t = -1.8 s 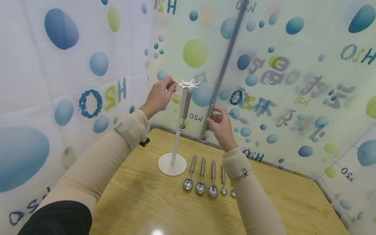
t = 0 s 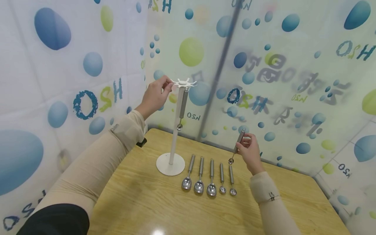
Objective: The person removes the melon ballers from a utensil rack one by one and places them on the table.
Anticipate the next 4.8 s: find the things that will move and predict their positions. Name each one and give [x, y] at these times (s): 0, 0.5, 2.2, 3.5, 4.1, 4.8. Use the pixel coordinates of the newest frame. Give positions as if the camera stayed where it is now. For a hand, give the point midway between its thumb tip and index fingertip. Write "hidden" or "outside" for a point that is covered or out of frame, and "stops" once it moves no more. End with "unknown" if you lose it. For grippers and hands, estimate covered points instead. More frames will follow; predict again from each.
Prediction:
steel melon baller with small oval scoop: [237, 146] [247, 158] [242, 181] hidden [244, 179] [244, 179]
right hand: [237, 139] [245, 150] [239, 175] [193, 116] [182, 101] [183, 101]

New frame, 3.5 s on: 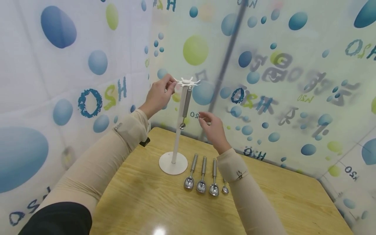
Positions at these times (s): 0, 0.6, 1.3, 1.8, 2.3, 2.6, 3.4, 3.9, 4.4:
steel melon baller with small round scoop: [186, 108] [187, 108] [188, 113] [192, 114] [200, 120] [204, 126] [218, 132] [235, 140] [251, 150]
right hand: [196, 115] [186, 100] [186, 101] [189, 105] [198, 111] [202, 118] [217, 124] [234, 131] [251, 142]

